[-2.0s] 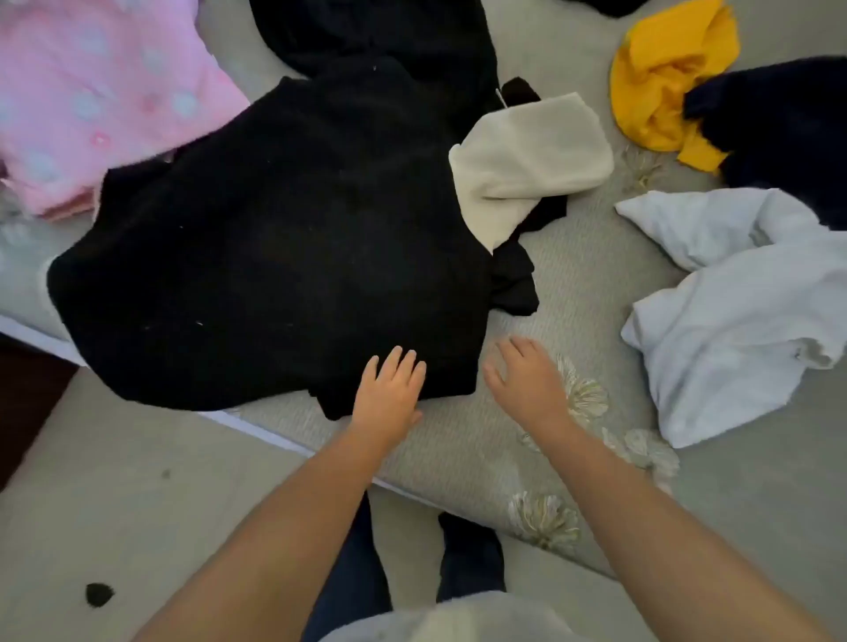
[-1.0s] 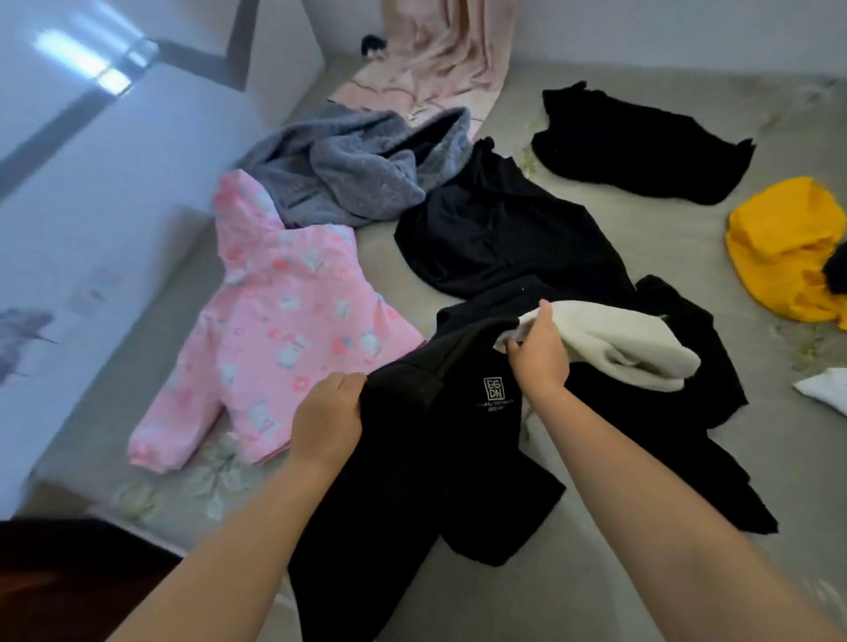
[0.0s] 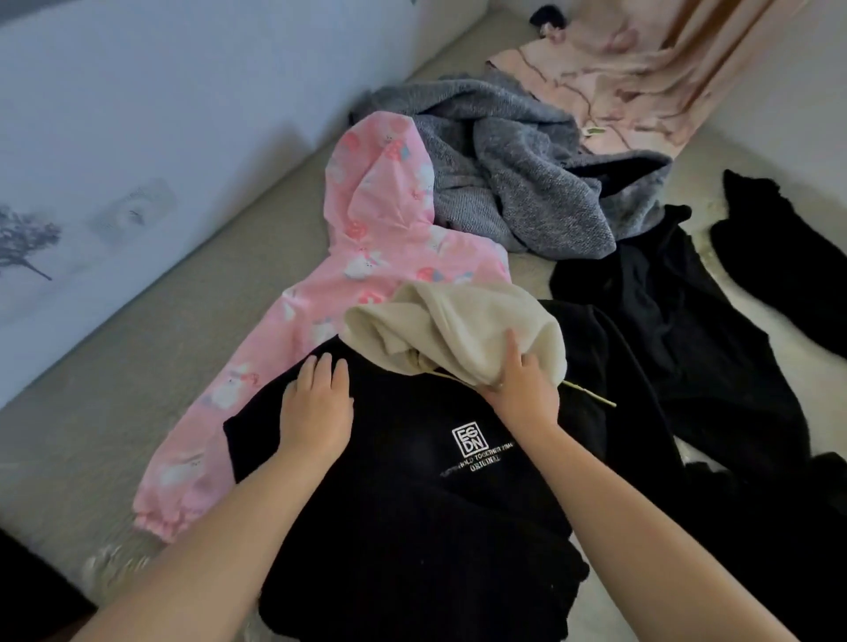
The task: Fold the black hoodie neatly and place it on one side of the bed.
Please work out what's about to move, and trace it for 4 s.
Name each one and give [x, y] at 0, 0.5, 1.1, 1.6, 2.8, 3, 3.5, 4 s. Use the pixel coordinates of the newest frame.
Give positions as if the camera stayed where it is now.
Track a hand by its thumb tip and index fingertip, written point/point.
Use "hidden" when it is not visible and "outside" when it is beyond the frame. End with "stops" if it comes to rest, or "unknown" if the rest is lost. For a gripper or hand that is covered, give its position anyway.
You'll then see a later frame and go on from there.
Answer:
black hoodie with cream hood: [430, 496] [443, 474] [453, 489] outside hidden hidden outside outside
left hand: [348, 392]/[337, 350] [354, 361]/[330, 325] [372, 357]/[368, 359] outside unknown
right hand: [484, 386]/[507, 334] [509, 259]/[500, 242] [571, 355]/[580, 349] outside unknown

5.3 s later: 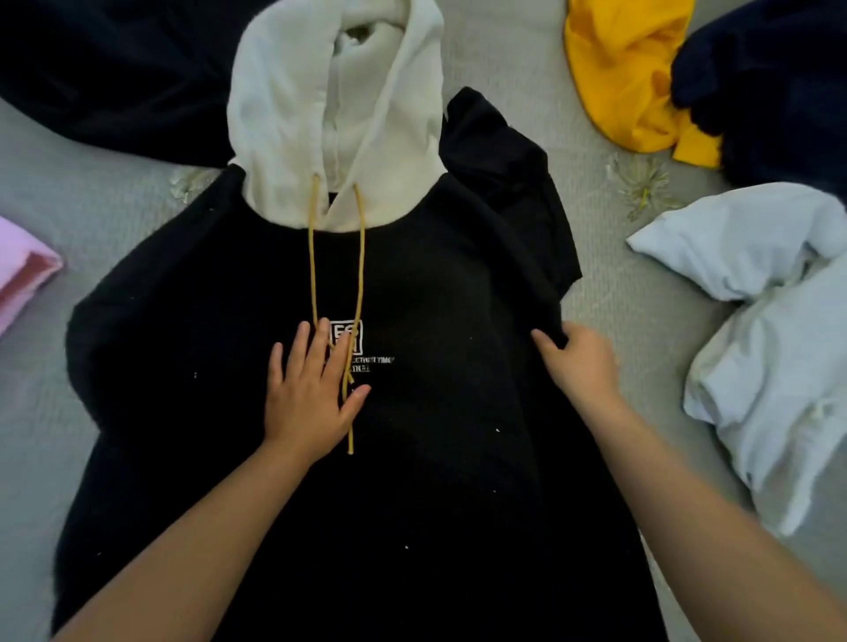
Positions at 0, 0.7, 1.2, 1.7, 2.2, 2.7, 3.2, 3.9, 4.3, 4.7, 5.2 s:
black hoodie with cream hood: [364, 443] [432, 425] [444, 427] [358, 430] [393, 427] [412, 406] [418, 386] [380, 467] [360, 488] [294, 490] [273, 525]
left hand: [364, 380]/[340, 322] [443, 333]/[430, 277] [445, 328]/[440, 278] [209, 404]/[188, 360] [310, 392]/[294, 387] [285, 290]/[273, 308] [330, 281]/[312, 244] [163, 441]/[97, 412] [119, 535]/[139, 546] [88, 549]/[109, 545] [72, 587]/[93, 598]
right hand: [539, 325]/[551, 330] [630, 376]/[676, 358] [784, 382]/[771, 373] [473, 505]/[449, 457] [513, 397]/[477, 368] [637, 198]/[614, 196] [515, 266]/[528, 225] [368, 396]/[370, 345] [227, 461]/[219, 409] [199, 449]/[186, 397] [143, 450]/[183, 425]

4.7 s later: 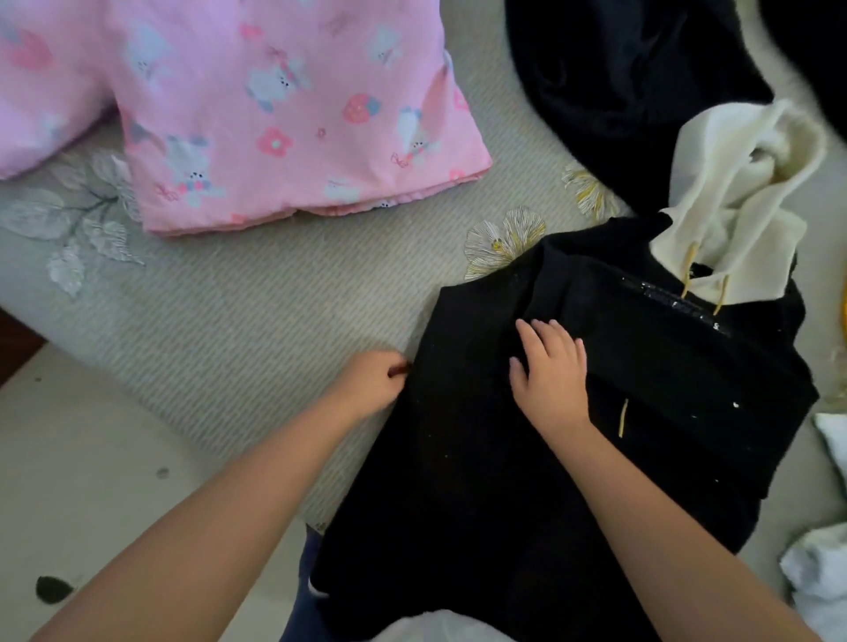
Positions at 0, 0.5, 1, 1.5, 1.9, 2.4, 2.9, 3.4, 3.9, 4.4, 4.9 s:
black hoodie with cream hood: [582, 430] [568, 443] [573, 445] [576, 400] [531, 383] [530, 323] [512, 347] [536, 446] [585, 514] [575, 514] [508, 431]
left hand: [401, 370]/[400, 375] [400, 389]/[397, 403] [376, 380]/[392, 372] [426, 106]/[445, 110] [404, 433]/[382, 345] outside [323, 370]/[382, 335] [416, 549]/[431, 533] [434, 605]/[438, 566] [306, 502]/[301, 500] [173, 199]/[160, 193]
right hand: [512, 359]/[520, 321] [481, 336]/[498, 335] [472, 341]/[479, 353] [605, 346]/[644, 369] [557, 241]/[559, 254] [546, 304]/[533, 293] [446, 533]/[435, 481] outside/[553, 637] outside [487, 513]/[485, 473] [404, 274]/[413, 216]

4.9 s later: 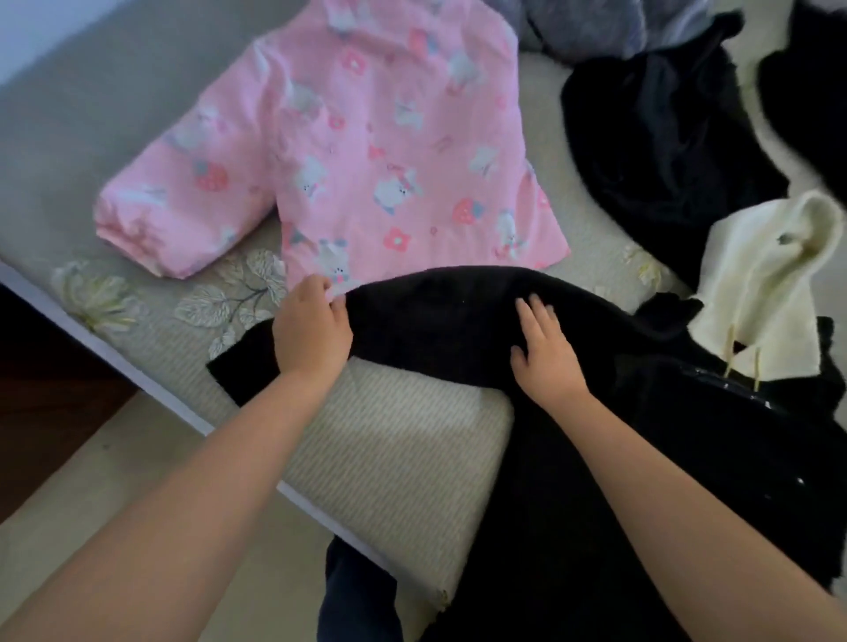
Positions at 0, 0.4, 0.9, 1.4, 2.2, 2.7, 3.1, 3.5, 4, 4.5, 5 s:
black hoodie with cream hood: [648, 490] [633, 455] [705, 512] [767, 544] [729, 510] [730, 506] [709, 482] [698, 480] [704, 446] [736, 435] [741, 546]
left hand: [337, 293]/[321, 287] [303, 351]/[296, 338] [527, 329]/[520, 304] outside/[846, 492] [634, 353]/[644, 352] [630, 305]/[623, 300] [627, 314]/[639, 292] [682, 378]/[663, 334] [657, 323]/[633, 288] [655, 319]/[637, 283] [728, 403]/[706, 404]
right hand: [515, 347]/[520, 296] [489, 325]/[490, 283] [644, 403]/[643, 359] outside outside outside [828, 462]/[843, 443] [790, 447]/[790, 433] [813, 266]/[834, 271] outside [815, 549]/[806, 552]

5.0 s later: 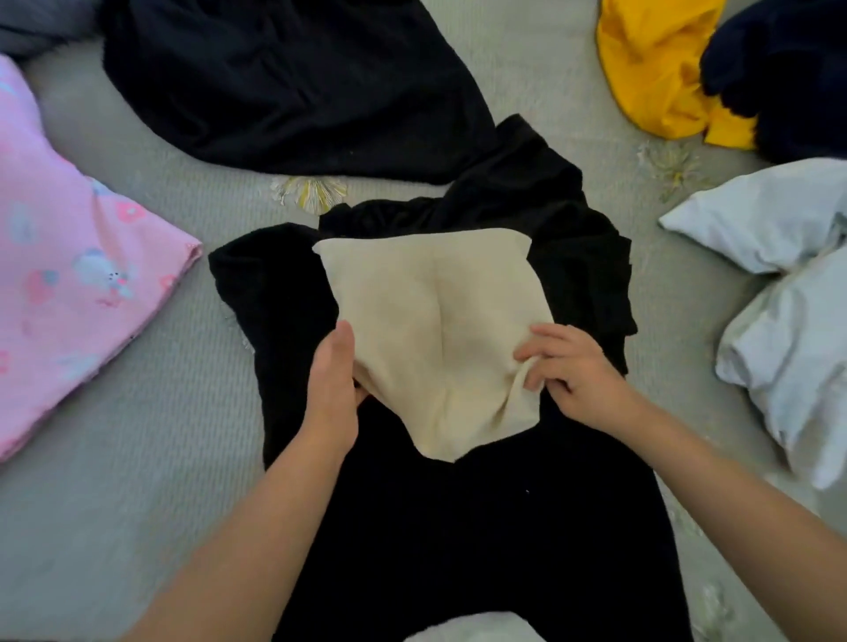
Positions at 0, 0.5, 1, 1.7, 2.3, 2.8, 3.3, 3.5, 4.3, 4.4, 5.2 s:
black hoodie with cream hood: [450, 443] [457, 439] [457, 450] [451, 433] [448, 487] [461, 515] [459, 538] [466, 563] [441, 631] outside [430, 609]
left hand: [348, 319]/[366, 320] [393, 370]/[392, 355] [415, 427]/[404, 383] outside/[414, 575] outside outside/[452, 592] outside outside outside outside [153, 608]/[183, 520]
right hand: [556, 382]/[536, 397] [532, 351]/[523, 336] [518, 401]/[513, 348] [532, 617]/[523, 564] [608, 637]/[575, 591] outside outside/[623, 638] outside outside outside [674, 543]/[639, 493]

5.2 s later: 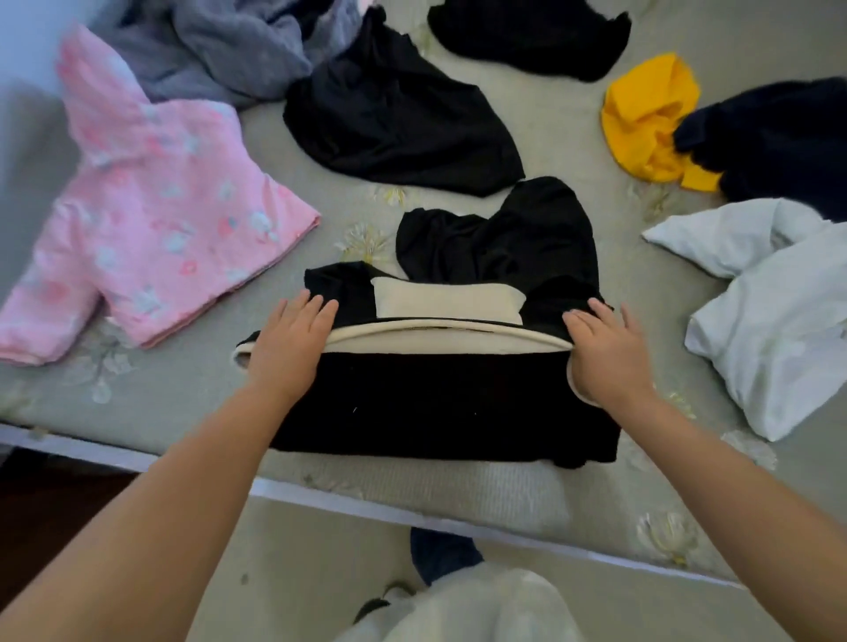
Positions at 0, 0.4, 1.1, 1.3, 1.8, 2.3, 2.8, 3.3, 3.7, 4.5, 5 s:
black hoodie with cream hood: [443, 377] [449, 345] [445, 354] [451, 349] [438, 369] [468, 353] outside hidden hidden outside outside
left hand: [293, 345]/[316, 306] [321, 255]/[331, 243] [428, 317]/[427, 299] [401, 286]/[410, 254] [379, 339]/[385, 310] [378, 301]/[404, 279] outside unknown
right hand: [592, 343]/[580, 334] [556, 257]/[550, 229] [514, 318]/[521, 297] [493, 281]/[498, 249] [487, 354]/[496, 319] [556, 352]/[557, 302] unknown

